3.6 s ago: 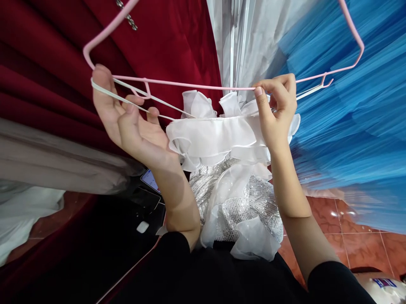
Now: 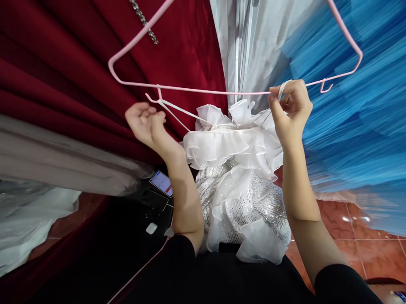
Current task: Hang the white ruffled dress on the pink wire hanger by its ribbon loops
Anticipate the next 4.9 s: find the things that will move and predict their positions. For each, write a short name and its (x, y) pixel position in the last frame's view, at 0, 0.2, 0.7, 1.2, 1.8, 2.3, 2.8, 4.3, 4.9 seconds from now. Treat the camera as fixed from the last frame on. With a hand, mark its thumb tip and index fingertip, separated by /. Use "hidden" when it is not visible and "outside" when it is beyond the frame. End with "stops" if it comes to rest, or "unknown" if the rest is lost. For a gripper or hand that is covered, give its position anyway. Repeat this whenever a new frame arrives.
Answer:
pink wire hanger: (238, 93) (236, 91) (235, 98) (243, 99) (233, 97) (231, 95) (234, 88) (229, 95) (224, 91)
white ruffled dress: (240, 177) (242, 176) (251, 179) (252, 181) (247, 181) (246, 180) (239, 178) (233, 178) (238, 177)
left hand: (180, 97)/(175, 93) (225, 100)/(226, 97) (222, 89)/(234, 100) (222, 88)/(233, 103) (223, 88)/(232, 103) (238, 94)/(242, 95) (172, 105)/(162, 100) (141, 119)/(134, 102) (156, 96)/(154, 103)
right hand: (269, 97)/(272, 96) (268, 100)/(270, 97) (283, 118)/(278, 101) (345, 100)/(341, 93) (332, 104)/(336, 105) (264, 105)/(264, 90) (263, 100)/(265, 88) (277, 87)/(275, 90) (271, 93)/(269, 94)

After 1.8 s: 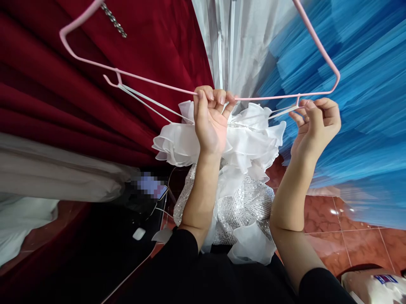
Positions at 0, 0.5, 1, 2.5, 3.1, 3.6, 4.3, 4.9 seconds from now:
pink wire hanger: (213, 96) (210, 94) (215, 87) (211, 94) (205, 89) (203, 88) (200, 91) (204, 92)
white ruffled dress: (233, 182) (230, 181) (225, 179) (216, 180) (224, 178) (227, 180) (230, 181) (226, 182)
left hand: (201, 86)/(212, 103) (216, 93)/(222, 94) (149, 105)/(138, 99) (108, 120)/(98, 101) (130, 94)/(127, 102) (199, 82)/(214, 84) (193, 81)/(205, 96) (194, 82)/(205, 96)
right hand: (312, 103)/(316, 105) (246, 105)/(245, 89) (246, 99)/(248, 87) (258, 86)/(257, 90) (252, 92)/(251, 94) (247, 93)/(242, 91) (300, 110)/(291, 109) (272, 112)/(276, 97)

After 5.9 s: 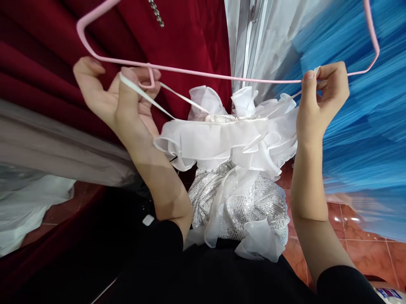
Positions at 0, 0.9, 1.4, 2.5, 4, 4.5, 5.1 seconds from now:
pink wire hanger: (244, 79) (237, 78) (246, 88) (247, 86) (247, 89) (237, 91) (237, 90)
white ruffled dress: (236, 173) (249, 177) (252, 180) (244, 178) stops
left hand: (136, 67)/(104, 70) (220, 62)/(231, 79) (213, 64)/(229, 87) (199, 92)/(207, 91) (161, 105)/(146, 102) (134, 110)/(123, 113) (146, 108)/(132, 101)
right hand: (314, 70)/(307, 85) (310, 84)/(302, 82) (348, 95)/(348, 91) (271, 95)/(268, 88) (276, 93)/(272, 91) (273, 92)/(269, 91) (272, 93)/(268, 91)

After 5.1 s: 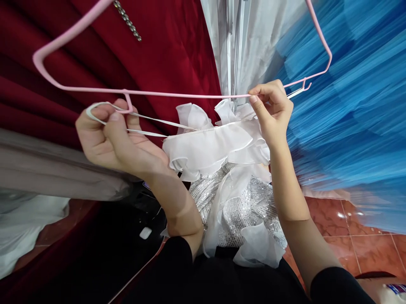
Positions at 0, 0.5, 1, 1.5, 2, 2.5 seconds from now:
pink wire hanger: (219, 96) (221, 95) (212, 92) (206, 93) (205, 94) (210, 94)
white ruffled dress: (232, 180) (230, 180) (235, 183) (236, 182) (238, 182) (243, 183)
left hand: (123, 122)/(108, 116) (125, 105)/(118, 94) (200, 83)/(223, 83) (196, 80)/(214, 95) (189, 78)/(209, 95) (195, 81)/(213, 95)
right hand: (252, 97)/(249, 95) (252, 96)/(250, 95) (249, 96)/(244, 91) (296, 106)/(303, 103) (321, 93)/(326, 83) (297, 94)/(291, 89)

